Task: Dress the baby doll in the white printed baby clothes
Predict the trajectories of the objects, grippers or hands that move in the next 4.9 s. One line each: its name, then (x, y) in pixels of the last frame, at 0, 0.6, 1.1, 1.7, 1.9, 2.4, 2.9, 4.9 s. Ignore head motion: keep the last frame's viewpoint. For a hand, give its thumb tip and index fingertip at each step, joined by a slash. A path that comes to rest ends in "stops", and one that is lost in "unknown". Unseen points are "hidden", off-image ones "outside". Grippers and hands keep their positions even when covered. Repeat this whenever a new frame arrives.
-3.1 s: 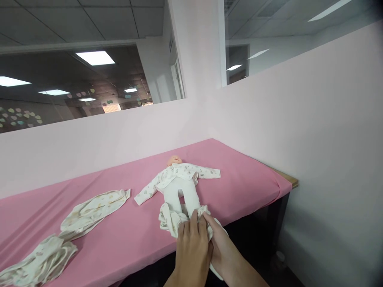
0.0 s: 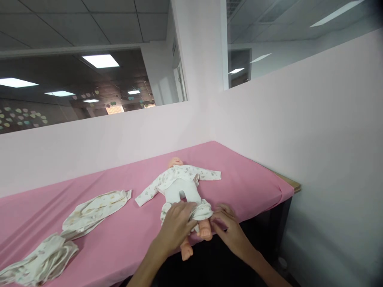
baby doll: (180, 187) (180, 187) (180, 187) (180, 187) (180, 187) (180, 187) (180, 187) (174, 194)
white printed baby pants: (197, 212) (194, 220) (188, 207) (184, 205) (185, 204) (186, 204) (187, 204) (185, 208)
left hand: (195, 220)/(200, 211) (185, 213)/(184, 218) (176, 193)/(173, 188) (161, 188)/(160, 185) (163, 196)/(164, 192) (161, 193)/(159, 194) (162, 189)/(164, 192) unknown
right hand: (213, 222)/(210, 222) (204, 217)/(198, 213) (197, 187)/(195, 186) (193, 183)/(190, 181) (198, 186)/(195, 185) (199, 185)/(199, 183) (195, 178)/(193, 180) (169, 186)/(167, 185)

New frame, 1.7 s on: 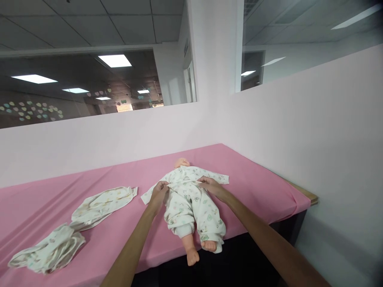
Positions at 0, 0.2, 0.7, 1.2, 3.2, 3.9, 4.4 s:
left hand: (168, 186)/(168, 184) (170, 195)/(171, 191) (168, 191)/(165, 193) (169, 188)/(171, 191) unknown
right hand: (200, 185)/(198, 182) (205, 188)/(202, 186) (206, 187)/(207, 185) (203, 179)/(200, 181) (176, 185)/(174, 184) (176, 186)/(179, 184) (172, 179)/(173, 181)

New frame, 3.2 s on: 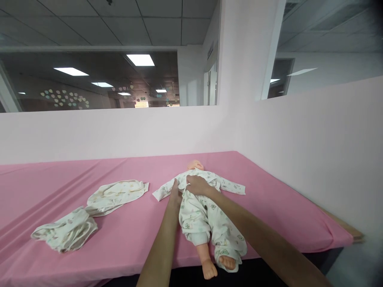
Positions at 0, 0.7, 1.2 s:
right hand: (190, 187)/(188, 186) (191, 188)/(195, 187) (186, 180)/(187, 182)

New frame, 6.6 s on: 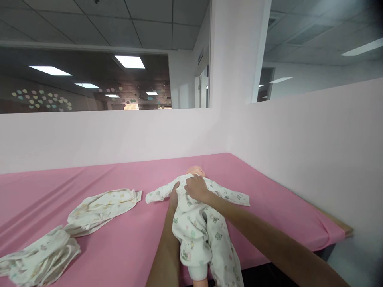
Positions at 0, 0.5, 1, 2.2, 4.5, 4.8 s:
white printed baby pants: (201, 227) (199, 225) (198, 225) (197, 243) stops
right hand: (187, 185)/(189, 188) (203, 183)/(204, 183) (216, 189)/(214, 190) (231, 218)/(235, 228) (233, 234)/(229, 232) (228, 208)/(225, 207)

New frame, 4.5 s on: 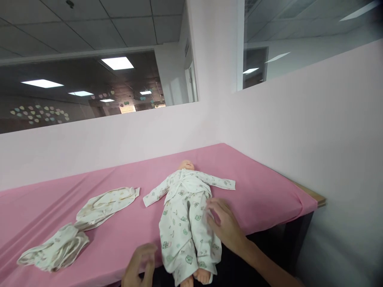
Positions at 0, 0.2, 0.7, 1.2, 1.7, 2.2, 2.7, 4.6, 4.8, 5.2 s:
left hand: (152, 253)/(155, 251) (167, 221)/(166, 217) (167, 198)/(170, 200) (178, 200)/(181, 202) (174, 189)/(177, 190) (174, 164)/(176, 167) (180, 160)/(181, 164) (178, 174)/(181, 177) (179, 173)/(181, 176) (178, 171)/(178, 175)
right hand: (210, 214)/(206, 212) (209, 193)/(207, 193) (209, 192)/(206, 196) (198, 193)/(196, 198) (184, 203)/(186, 209) (179, 170)/(179, 170) (185, 168)/(181, 169) (187, 173)/(186, 175) unknown

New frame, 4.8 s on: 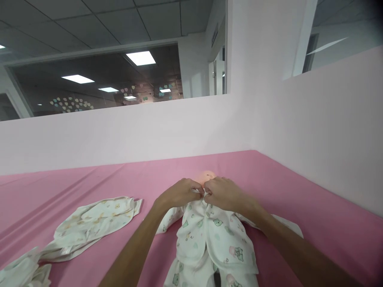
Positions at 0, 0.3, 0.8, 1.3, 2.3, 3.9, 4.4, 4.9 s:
white printed baby shirt: (211, 229) (210, 229) (211, 232) (208, 233) (208, 231) (175, 216) (174, 229) (173, 235)
left hand: (201, 197)/(204, 203) (201, 197)/(200, 202) (194, 199)/(195, 200) (200, 217)/(202, 219) (202, 211)/(194, 216) (161, 203)/(160, 205) (173, 201)/(173, 203) (153, 219)/(157, 222)

